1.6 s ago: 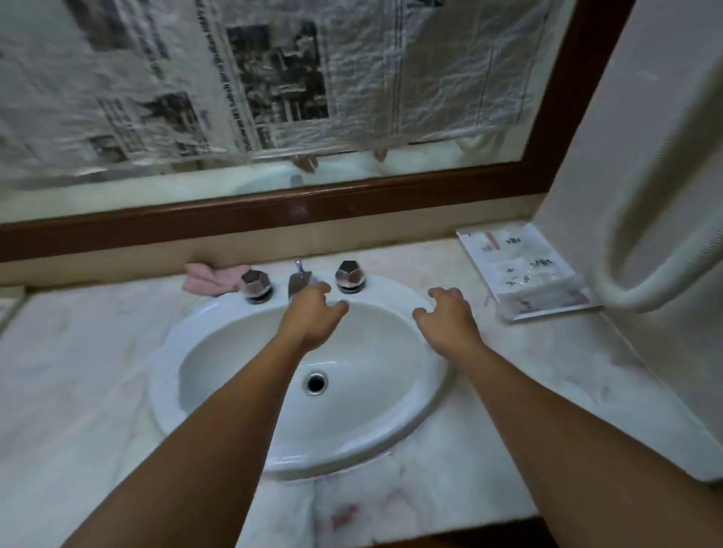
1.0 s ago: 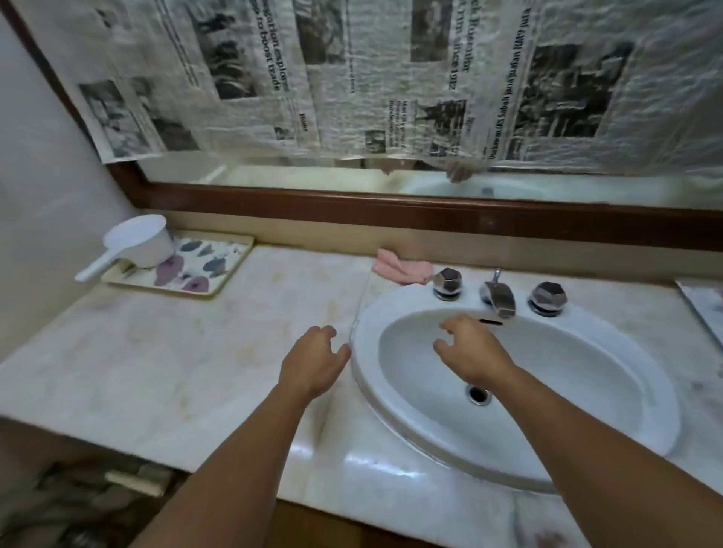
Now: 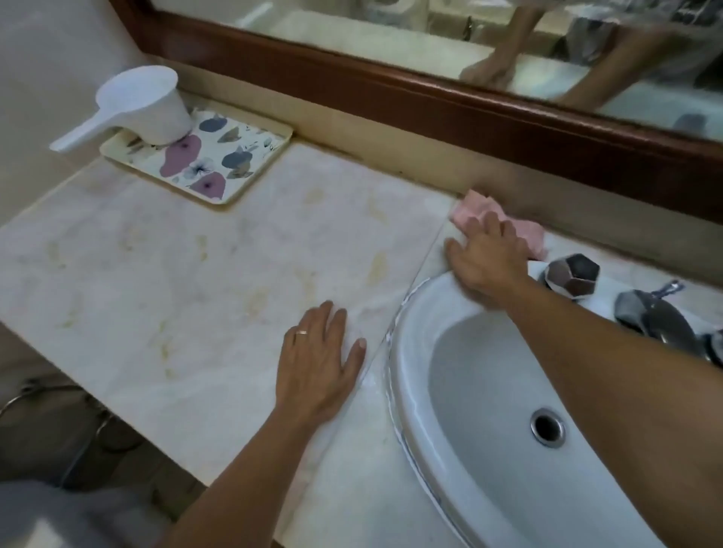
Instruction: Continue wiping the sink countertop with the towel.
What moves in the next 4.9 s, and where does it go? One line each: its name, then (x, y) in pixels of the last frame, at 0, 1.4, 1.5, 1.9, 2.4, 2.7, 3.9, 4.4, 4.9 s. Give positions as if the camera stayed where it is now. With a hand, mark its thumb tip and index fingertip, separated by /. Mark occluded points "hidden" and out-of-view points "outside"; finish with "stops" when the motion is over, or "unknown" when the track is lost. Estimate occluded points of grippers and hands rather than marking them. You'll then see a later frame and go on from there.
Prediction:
pink towel: (495, 223) (386, 240) (410, 204) (399, 201) (347, 191) (366, 182) (325, 188) (333, 235) (297, 352)
left hand: (357, 340)/(340, 317) (349, 336)/(334, 317) (352, 336)/(335, 317) (338, 355)/(320, 322) (347, 365)/(323, 326) (347, 366)/(323, 329) (347, 366)/(322, 327) (294, 381)/(277, 363) (262, 444)/(251, 417)
right hand: (452, 239)/(470, 226) (396, 252)/(378, 237) (400, 219)/(396, 198) (385, 213)/(383, 194) (333, 205)/(328, 186) (354, 188)/(352, 172) (318, 202)/(313, 190) (320, 261)/(310, 237) (292, 385)/(273, 358)

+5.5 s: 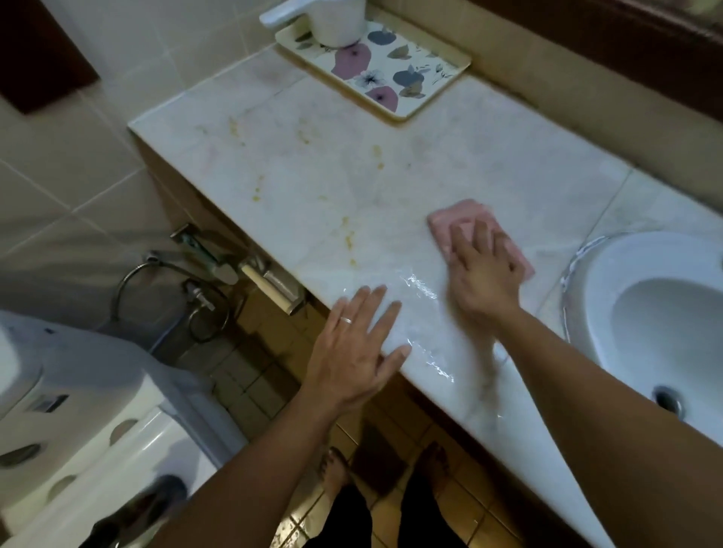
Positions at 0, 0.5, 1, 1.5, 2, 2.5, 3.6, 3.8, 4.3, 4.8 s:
pink towel: (474, 235) (390, 242) (383, 247) (431, 184) (354, 138) (260, 134) (243, 84) (195, 116) (259, 72) (265, 139)
left hand: (403, 341)/(390, 300) (317, 280)/(282, 240) (295, 268)/(275, 235) (291, 259)/(269, 229) (233, 204)/(214, 179) (195, 172)/(182, 156) (194, 169)/(170, 151) (197, 172)/(172, 154) (227, 166)/(207, 141) (210, 157)/(201, 143)
right hand: (453, 256)/(452, 229) (389, 271)/(379, 241) (392, 269)/(379, 243) (428, 201)/(426, 181) (348, 152)/(349, 134) (255, 156)/(250, 139) (241, 103)/(239, 83) (209, 127)/(195, 117) (261, 81)/(257, 66) (262, 164)/(257, 148)

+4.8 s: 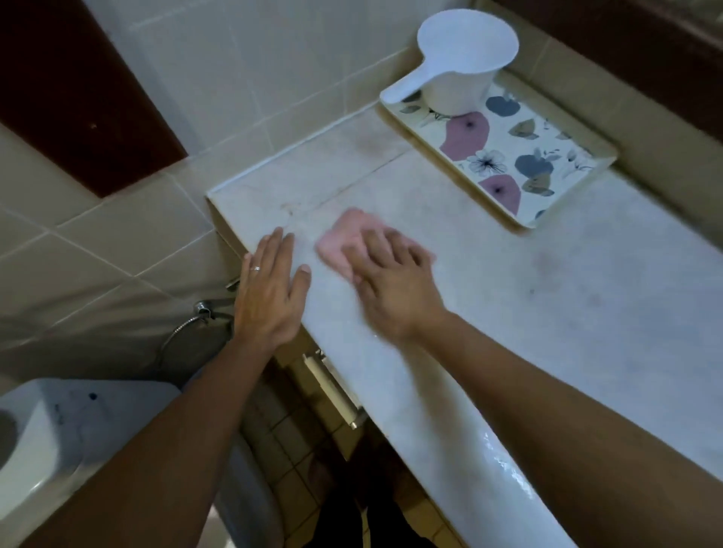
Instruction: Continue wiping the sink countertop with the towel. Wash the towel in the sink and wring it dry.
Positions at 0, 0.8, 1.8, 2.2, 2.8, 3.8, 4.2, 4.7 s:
pink towel: (364, 243) (489, 405) outside outside outside outside outside outside
left hand: (301, 266)/(288, 235) (432, 360)/(425, 318) (505, 472)/(495, 405) outside/(579, 466) outside outside outside outside
right hand: (359, 276)/(351, 248) (480, 448)/(471, 398) outside outside outside outside outside outside

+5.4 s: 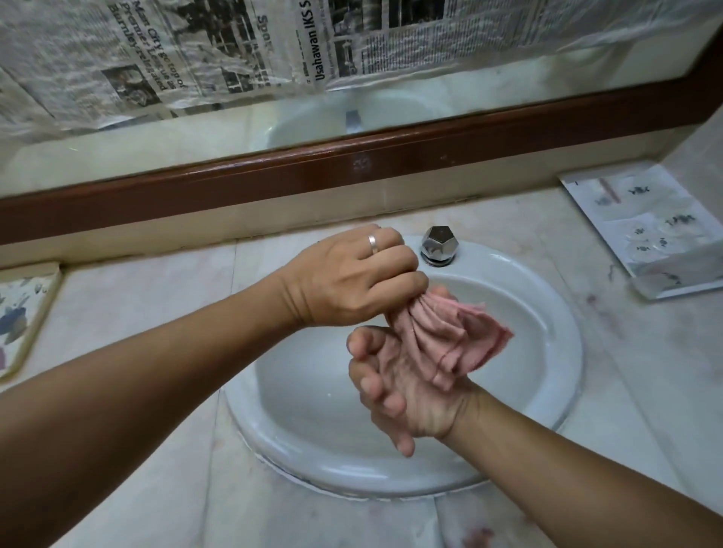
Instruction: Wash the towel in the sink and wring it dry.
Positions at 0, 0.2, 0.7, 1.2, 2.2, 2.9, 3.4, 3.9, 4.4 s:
pink towel: (443, 333) (430, 344) (406, 331) (402, 339) (403, 341) (373, 377) (353, 369) (297, 380) (222, 411)
left hand: (408, 264)/(412, 268) (423, 270)/(421, 262) (392, 298)/(380, 301) (392, 350)/(389, 356) (399, 366)/(385, 357) (344, 388)/(346, 379) (361, 353)/(379, 392) (309, 380)/(321, 372) (229, 400)/(216, 426)

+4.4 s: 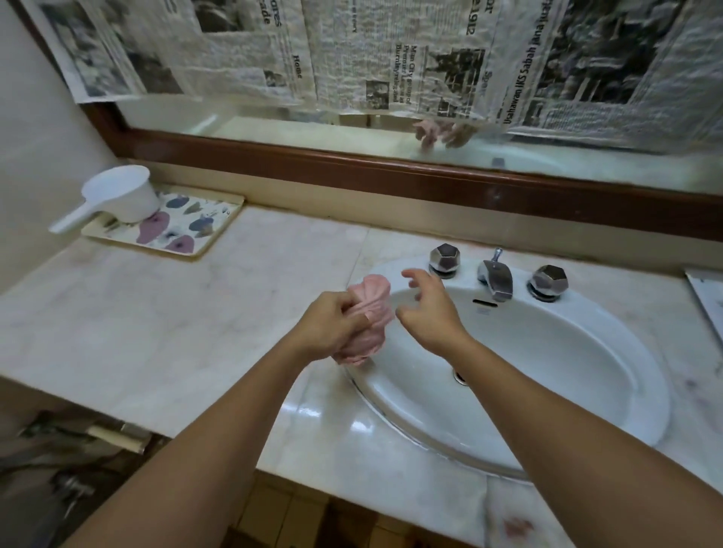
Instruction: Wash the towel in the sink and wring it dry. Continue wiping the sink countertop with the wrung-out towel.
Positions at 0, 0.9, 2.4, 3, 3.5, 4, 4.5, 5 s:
pink towel: (366, 319) (222, 297) (292, 251) (257, 228) (239, 233) (276, 235) (320, 237) (346, 231)
left hand: (372, 314)/(360, 326) (206, 282)/(210, 274) (218, 250)/(214, 230) (213, 245)/(213, 230) (215, 249)/(212, 230) (215, 246)/(212, 230) (219, 252)/(212, 230) (219, 251)/(212, 230)
right hand: (400, 309)/(400, 276) (255, 294)/(252, 267) (266, 254)/(290, 243) (244, 240)/(250, 229) (238, 248)/(237, 235) (273, 253)/(273, 239) (311, 246)/(321, 234) (327, 233)/(343, 225)

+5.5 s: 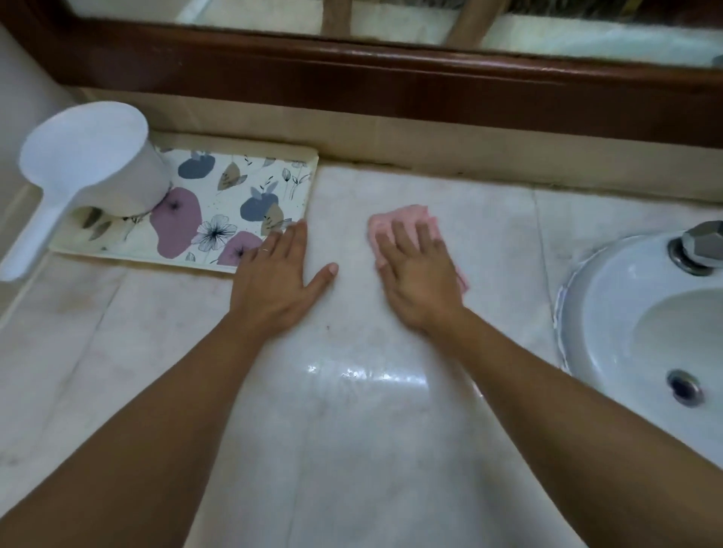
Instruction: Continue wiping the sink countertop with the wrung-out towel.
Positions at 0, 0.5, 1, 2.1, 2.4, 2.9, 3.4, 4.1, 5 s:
pink towel: (407, 237) (340, 323) (383, 358) (377, 376) (521, 373) (434, 437) (375, 528) (349, 410) (177, 450)
left hand: (330, 262)/(298, 221) (282, 328)/(267, 289) (277, 363)/(270, 316) (291, 367)/(268, 317) (292, 370)/(269, 319) (291, 490)/(266, 416) (290, 488)/(266, 416) (136, 539)/(111, 466) outside/(54, 487)
right hand: (385, 257)/(387, 229) (337, 363)/(320, 328) (398, 402)/(368, 362) (372, 422)/(365, 377) (498, 397)/(501, 345) (414, 487)/(414, 422) outside/(357, 535) (338, 450)/(331, 392) (187, 508)/(166, 451)

